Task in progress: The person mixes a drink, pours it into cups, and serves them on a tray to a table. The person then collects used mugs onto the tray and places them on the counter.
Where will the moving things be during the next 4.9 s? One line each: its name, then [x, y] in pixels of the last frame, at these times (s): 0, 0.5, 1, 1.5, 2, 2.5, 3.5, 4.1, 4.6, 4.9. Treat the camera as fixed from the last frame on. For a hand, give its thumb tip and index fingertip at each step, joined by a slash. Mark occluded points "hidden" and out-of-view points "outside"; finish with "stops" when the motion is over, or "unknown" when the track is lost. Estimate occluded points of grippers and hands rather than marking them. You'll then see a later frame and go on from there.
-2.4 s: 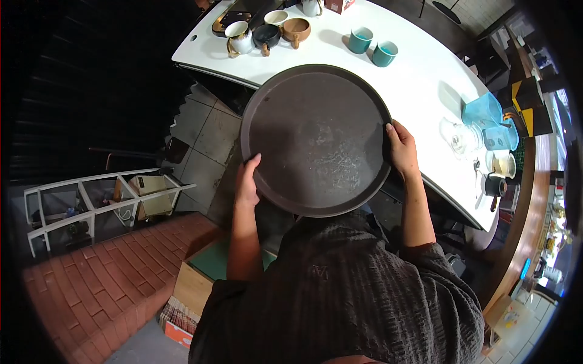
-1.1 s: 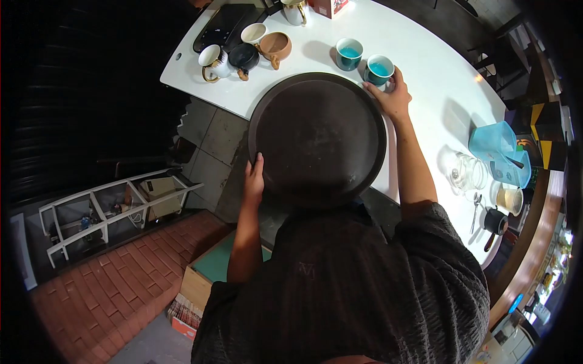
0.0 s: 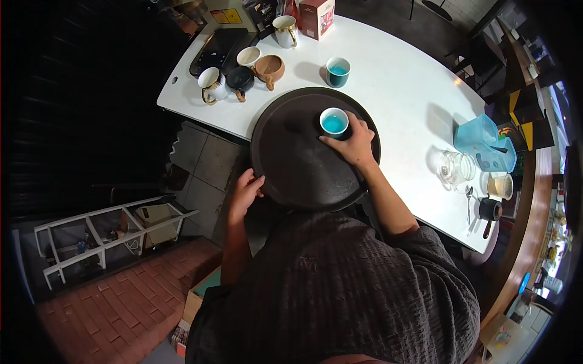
round dark brown serving tray: [315, 149] [314, 144] [315, 141] [323, 128] [322, 128] [322, 128] [321, 141] [200, 214] [140, 225] [121, 184]
teal cup with white interior: [334, 124] [323, 106] [323, 106] [323, 106] [323, 106] [323, 106] [342, 111] [114, 264] [68, 253] [55, 185]
teal cup with white interior: [338, 72] [338, 72] [345, 56] [344, 49] [307, 119] [299, 128] [296, 146] [175, 237] [121, 246] [100, 202]
left hand: [264, 177]/[262, 178] [262, 170]/[262, 173] [269, 182]/[262, 167] [278, 165]/[268, 151] [279, 166]/[263, 146] [279, 165]/[263, 145] [266, 160]/[251, 154] [172, 245]/[166, 238] [131, 251]/[128, 247] [114, 213]/[112, 210]
right hand: [326, 140]/[342, 113] [344, 85]/[359, 57] [336, 66]/[350, 45] [332, 63]/[349, 36] [300, 135]/[310, 103] [302, 141]/[312, 113] [376, 108]/[375, 102] [238, 177]/[241, 151] [147, 193]/[150, 177] [124, 152]/[128, 142]

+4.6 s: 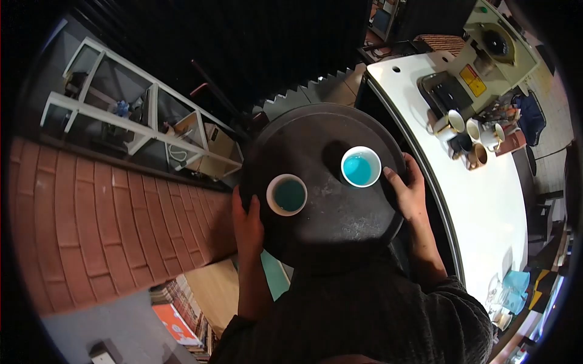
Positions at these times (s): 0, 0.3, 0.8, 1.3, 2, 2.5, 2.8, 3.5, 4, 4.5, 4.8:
round dark brown serving tray: [323, 186] [309, 105] [319, 21] outside outside [433, 10] [449, 13] [471, 25] [493, 35] [505, 44] [512, 52]
teal cup with white interior: [361, 167] [329, 43] outside outside outside outside [457, 0] [481, 18] [502, 32] [514, 42] [520, 52]
teal cup with white interior: [287, 195] [275, 97] [295, 3] outside outside outside [451, 2] [470, 15] [490, 25] [503, 36] [510, 44]
left hand: [255, 196]/[243, 182] [249, 121]/[242, 113] [276, 21]/[270, 20] outside outside [434, 4]/[439, 8] [449, 8]/[453, 12] [463, 15]/[464, 19] [483, 22]/[484, 27] [497, 32]/[498, 36] [504, 39]/[506, 42]
right hand: [387, 170]/[394, 155] [361, 87]/[365, 82] [360, 15]/[368, 17] [372, 1]/[384, 8] [416, 8]/[426, 17] [436, 13]/[445, 21] [454, 16]/[459, 24] [483, 33]/[487, 38] [505, 47]/[508, 52] [515, 54]/[518, 60] [522, 62]/[527, 67]

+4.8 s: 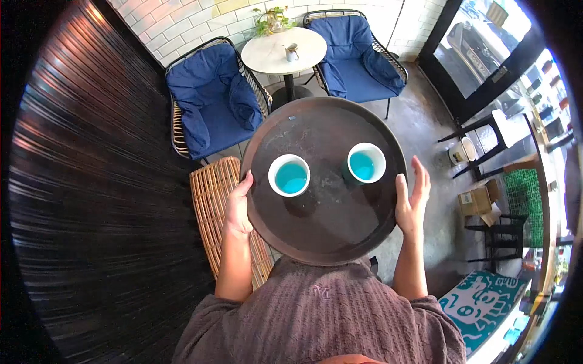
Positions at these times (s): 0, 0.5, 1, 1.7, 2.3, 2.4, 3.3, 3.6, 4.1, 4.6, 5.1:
round dark brown serving tray: [323, 181] [328, 77] [283, 55] [239, 44] [241, 45] [242, 45] [238, 48] [236, 50] [207, 72] [223, 68] [223, 69]
teal cup with white interior: [365, 163] [351, 45] outside [314, 31] [308, 38] stops
teal cup with white interior: [290, 176] [299, 80] [259, 61] [219, 54] [225, 53] [227, 53] [235, 23] [224, 27] [259, 21] [258, 47] [256, 51]
left hand: [247, 173]/[263, 168] [270, 79]/[284, 75] [241, 62]/[250, 60] [209, 56]/[214, 53] [219, 51]/[222, 53] [220, 51]/[223, 53] unknown
right hand: [398, 177]/[419, 160] [345, 53]/[350, 36] outside [310, 34]/[315, 27] [305, 40]/[308, 34] [304, 41]/[308, 35] [241, 25]/[229, 17] [226, 29]/[220, 22] [254, 24]/[260, 17] [257, 50]/[256, 43] [255, 54]/[255, 46]

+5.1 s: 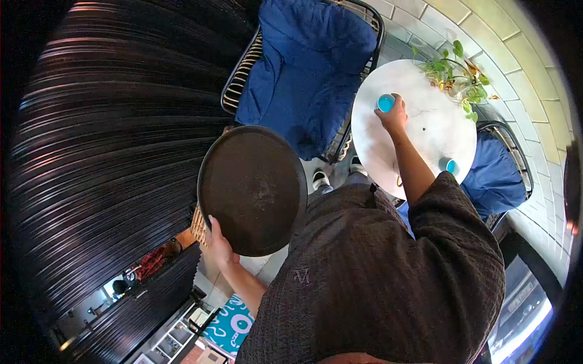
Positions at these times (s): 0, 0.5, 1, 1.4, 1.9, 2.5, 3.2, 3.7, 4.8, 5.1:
round dark brown serving tray: [252, 191] [248, 148] [291, 234] [323, 347] outside outside outside outside outside outside
left hand: [210, 217]/[215, 208] [187, 182]/[196, 166] [217, 183]/[239, 167] [297, 331]/[323, 320] outside outside outside outside outside outside
right hand: [376, 110]/[393, 93] [339, 126]/[341, 115] [351, 297]/[349, 280] [319, 363]/[325, 354] outside outside outside outside outside outside

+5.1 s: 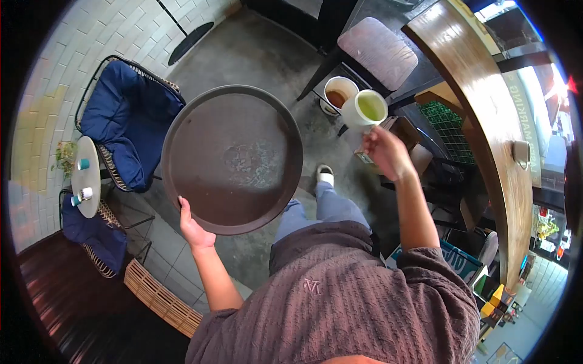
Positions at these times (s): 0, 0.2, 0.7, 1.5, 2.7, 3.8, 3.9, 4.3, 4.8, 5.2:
round dark brown serving tray: [232, 160] [230, 159] [247, 164] [252, 176] [355, 196] [406, 193] [396, 196] [323, 207] [244, 202] [244, 166]
cream ceramic mug: [364, 110] [342, 112] [353, 90] [350, 91] [399, 158] [411, 146] [402, 148] [324, 158] [232, 165] [229, 142]
pale grey ceramic mug: [521, 153] [521, 153] [521, 153] [521, 153] [521, 153] [523, 149] [524, 148] [495, 146] [343, 121] [341, 96]
left hand: [181, 198]/[192, 183] [185, 199]/[195, 186] [216, 202]/[220, 195] [217, 214]/[225, 206] [272, 222]/[287, 206] [364, 239]/[370, 223] [351, 246]/[357, 228] [268, 261]/[272, 241] [202, 260]/[208, 242] [208, 219]/[213, 203]
right hand: [377, 127]/[375, 139] [345, 119]/[343, 125] [345, 92]/[346, 95] [348, 94]/[345, 96] [428, 190]/[416, 199] [524, 157]/[519, 152] [525, 159]/[520, 154] [502, 167]/[495, 171] [353, 133]/[351, 141] [340, 102]/[335, 106]

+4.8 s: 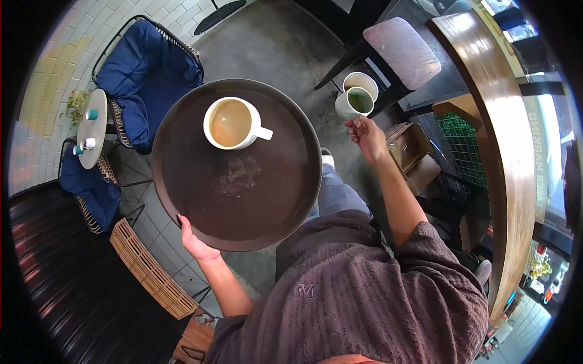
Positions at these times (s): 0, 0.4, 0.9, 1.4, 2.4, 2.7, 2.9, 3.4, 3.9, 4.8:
round dark brown serving tray: [237, 165] [245, 133] [260, 117] [265, 114] [244, 139] [230, 170] [228, 191] [222, 224] [249, 308] outside
cream ceramic mug: [232, 124] [233, 109] [251, 105] [252, 103] [241, 103] [222, 124] [211, 145] [184, 186] [204, 303] outside
pale grey ceramic mug: [354, 104] [357, 82] [375, 75] [371, 78] [356, 92] [297, 186] [215, 267] [220, 300] [270, 333] outside
left hand: [181, 216]/[192, 199] [197, 176]/[206, 162] [216, 145]/[224, 137] [223, 141]/[232, 131] [199, 191]/[205, 176] [195, 223]/[201, 205] [199, 242]/[204, 222] [223, 282]/[219, 261] [281, 341]/[270, 329] outside
right hand: [363, 118]/[359, 126] [356, 93]/[351, 96] [370, 86]/[374, 88] [380, 83]/[381, 85] [380, 107]/[380, 120] [356, 163]/[363, 186] [271, 218]/[284, 229] [243, 248]/[262, 249] [225, 305]/[218, 296] outside

